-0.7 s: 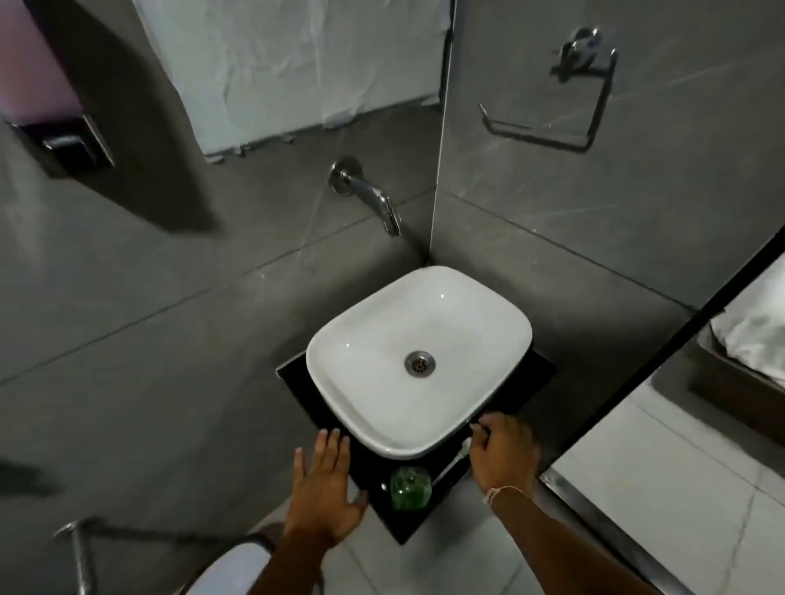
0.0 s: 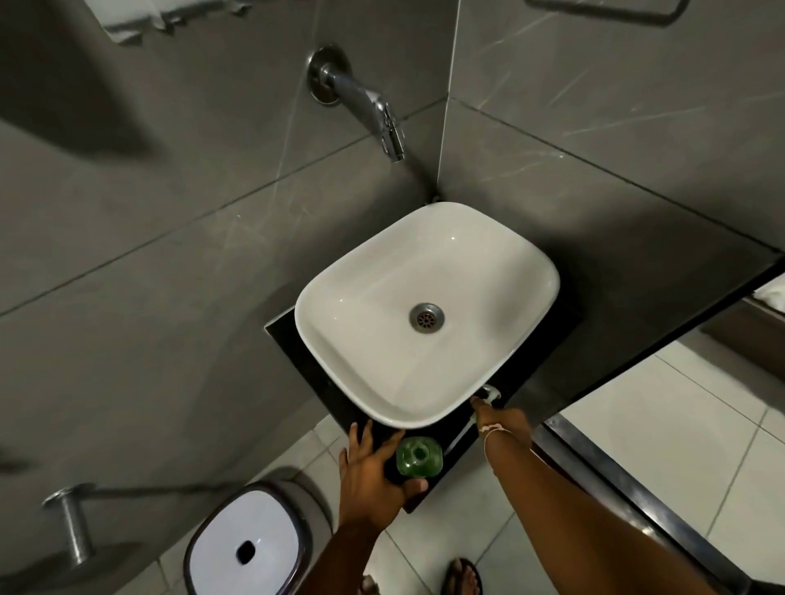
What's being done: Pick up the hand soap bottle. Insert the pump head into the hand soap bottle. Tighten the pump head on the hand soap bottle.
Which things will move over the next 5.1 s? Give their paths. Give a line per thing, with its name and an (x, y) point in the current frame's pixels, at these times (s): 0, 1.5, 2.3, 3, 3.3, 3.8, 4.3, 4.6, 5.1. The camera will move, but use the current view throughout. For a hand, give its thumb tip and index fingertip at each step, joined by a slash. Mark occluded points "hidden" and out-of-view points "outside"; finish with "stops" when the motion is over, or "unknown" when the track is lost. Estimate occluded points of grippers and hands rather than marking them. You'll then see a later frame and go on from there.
white pump head with tube: (486, 397) (413, 453) (417, 447) (417, 444) (416, 445) (416, 447) (420, 454) (419, 452) (424, 447)
left hand: (428, 485)/(406, 428) (414, 476)/(404, 440) (416, 475)/(405, 434) (423, 478)/(407, 432) (425, 477)/(407, 432) (421, 477)/(405, 437) (426, 477)/(407, 434) (415, 476)/(403, 433) (423, 477)/(406, 434)
right hand: (474, 397)/(491, 423) (407, 464)/(426, 450) (398, 471)/(422, 440) (411, 457)/(416, 442) (420, 457)/(417, 437) (412, 463)/(425, 444) (431, 463)/(416, 438) (400, 479)/(424, 439) (417, 460)/(425, 439)

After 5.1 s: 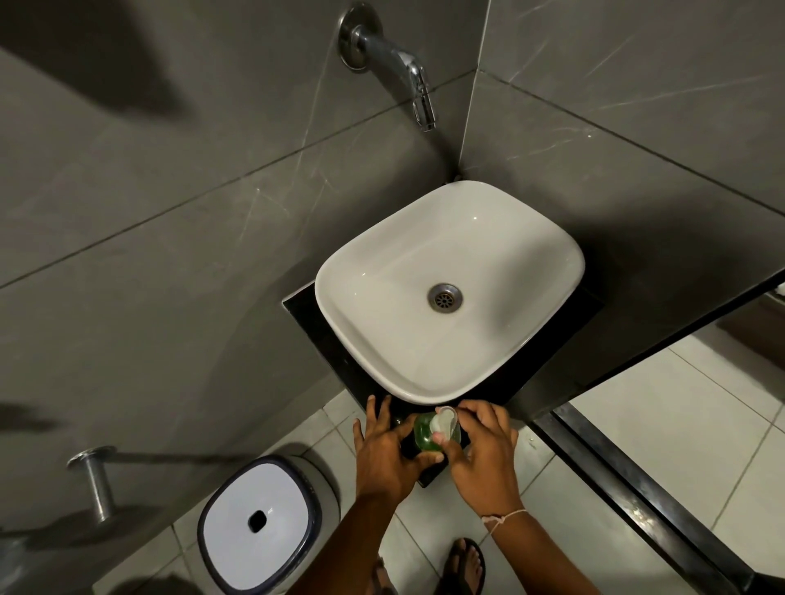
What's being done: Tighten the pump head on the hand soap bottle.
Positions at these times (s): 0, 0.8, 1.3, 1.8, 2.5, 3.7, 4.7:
right hand: (436, 435)/(444, 414) (434, 440)/(444, 420) (426, 433)/(441, 417) (422, 434)/(437, 415) (432, 434)/(439, 413) (411, 433)/(440, 416) (424, 435)/(439, 419)

